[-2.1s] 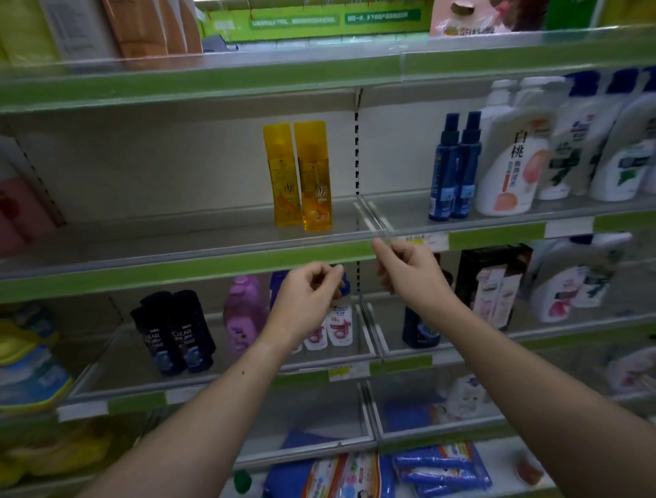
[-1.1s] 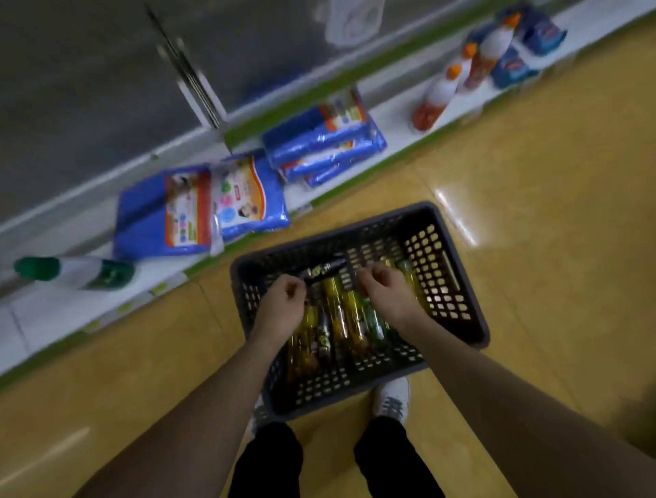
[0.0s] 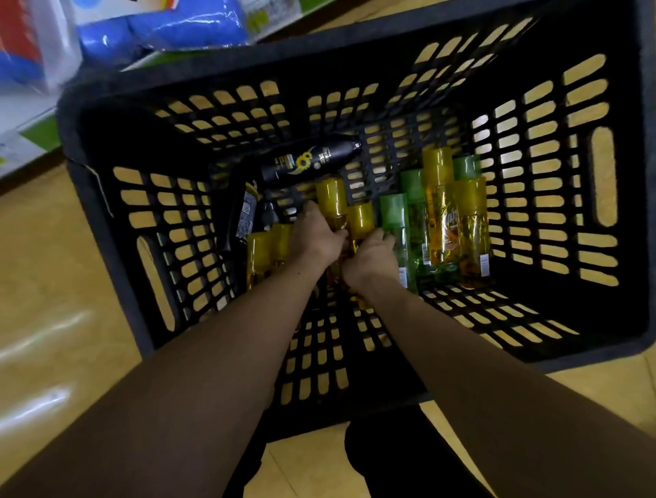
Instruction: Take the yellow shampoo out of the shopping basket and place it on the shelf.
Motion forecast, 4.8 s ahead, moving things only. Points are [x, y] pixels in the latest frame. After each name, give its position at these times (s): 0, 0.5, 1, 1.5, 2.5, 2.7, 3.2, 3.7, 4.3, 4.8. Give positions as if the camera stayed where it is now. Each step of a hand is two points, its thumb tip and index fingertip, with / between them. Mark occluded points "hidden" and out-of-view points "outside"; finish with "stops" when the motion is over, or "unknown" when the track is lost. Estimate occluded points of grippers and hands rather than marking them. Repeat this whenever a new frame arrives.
yellow shampoo bottle: [334, 218] [337, 234] [338, 205] hidden hidden hidden hidden hidden hidden hidden
yellow shampoo bottle: [361, 238] [360, 253] [391, 218] hidden hidden hidden hidden hidden hidden hidden
left hand: [344, 227]/[321, 212] [343, 222]/[329, 212] [326, 179]/[333, 172] unknown
right hand: [348, 259]/[374, 235] [346, 260]/[368, 237] [379, 198]/[402, 174] unknown

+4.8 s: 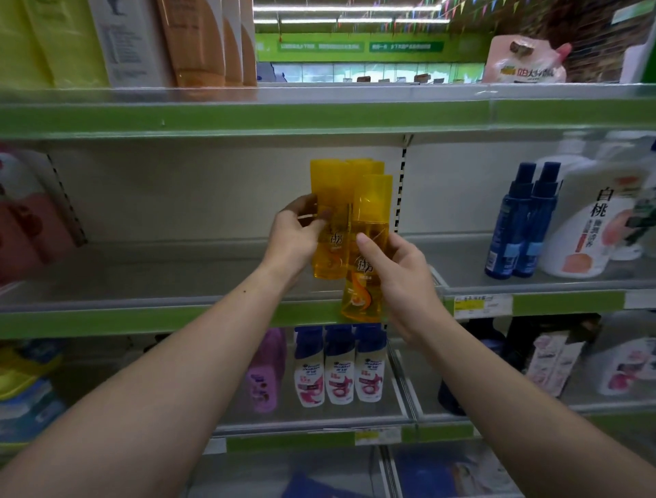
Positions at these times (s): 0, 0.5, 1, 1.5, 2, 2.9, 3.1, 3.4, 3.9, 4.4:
yellow shampoo bottle: [367, 247] [323, 231] [269, 205] [294, 213] [294, 208] stops
left hand: [328, 208]/[323, 196] [292, 215]/[299, 215] [282, 244]/[274, 224] [301, 247]/[295, 232] [309, 252]/[317, 264] outside outside outside outside outside
right hand: [359, 236]/[353, 229] [321, 220]/[331, 208] [299, 207]/[309, 193] [337, 241]/[388, 211] [379, 246]/[387, 246] outside outside outside outside outside

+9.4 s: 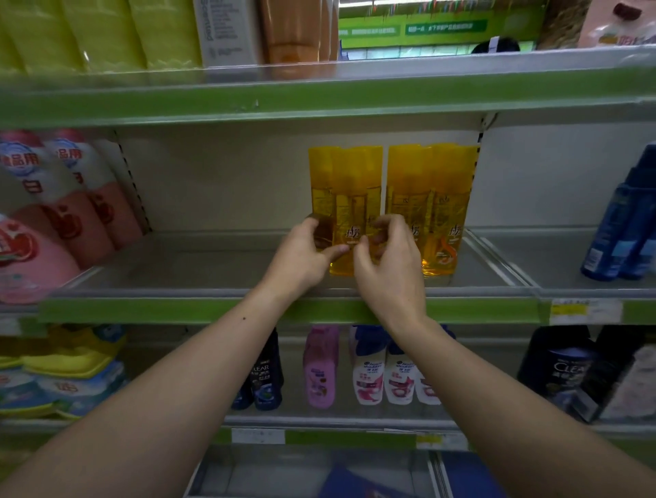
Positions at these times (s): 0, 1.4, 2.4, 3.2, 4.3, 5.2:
left hand: [350, 245]/[335, 226] [459, 461]/[475, 488] outside outside outside outside
right hand: [360, 234]/[371, 221] [507, 431]/[508, 473] outside outside outside outside

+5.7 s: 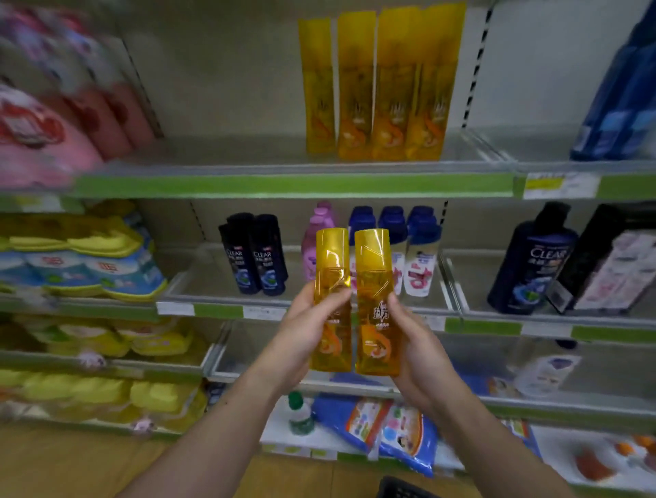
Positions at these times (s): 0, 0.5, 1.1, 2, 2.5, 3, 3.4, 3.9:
yellow shampoo bottle: [332, 300] [282, 161] [258, 77] [283, 99] [283, 100] [282, 96] [288, 95] [280, 84]
yellow shampoo bottle: [376, 302] [328, 168] [300, 84] [321, 95] stops
left hand: [351, 291]/[349, 277] [307, 148]/[301, 141] [272, 71]/[275, 78] [311, 135]/[303, 114] [313, 130]/[308, 115] [299, 135]/[291, 109] [297, 137]/[292, 110] [302, 133]/[312, 156]
right hand: [385, 297]/[360, 290] [325, 160]/[323, 149] [282, 73]/[307, 68] [302, 137]/[320, 111] [304, 139]/[314, 122] [304, 142]/[313, 127] [306, 144]/[312, 131] [333, 131]/[330, 159]

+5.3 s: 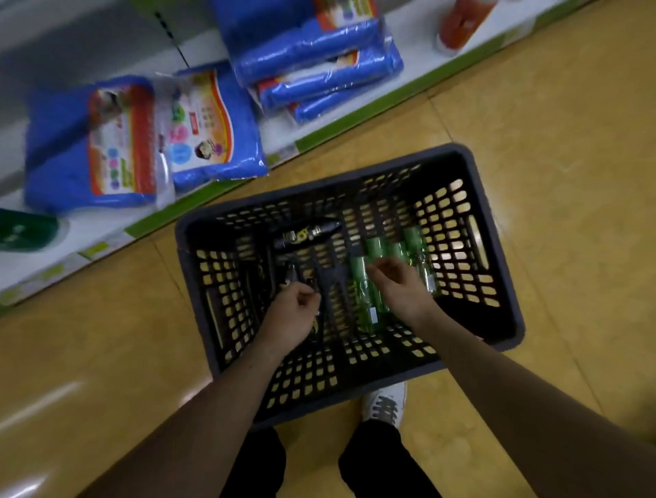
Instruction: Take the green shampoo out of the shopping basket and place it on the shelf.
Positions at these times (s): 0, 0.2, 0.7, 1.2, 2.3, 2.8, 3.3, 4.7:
green shampoo bottle: [364, 294] [364, 294] [368, 286] [364, 289] [280, 223] hidden hidden hidden
green shampoo bottle: [400, 257] [400, 257] [400, 266] [401, 265] [361, 211] hidden hidden hidden
left hand: [318, 291]/[319, 295] [317, 308]/[308, 303] [378, 293]/[346, 269] [378, 289]/[361, 287] [292, 206]/[293, 196] unknown
right hand: [367, 266]/[367, 270] [349, 295]/[357, 281] [378, 287]/[414, 258] [372, 280]/[387, 266] [355, 221]/[354, 211] unknown

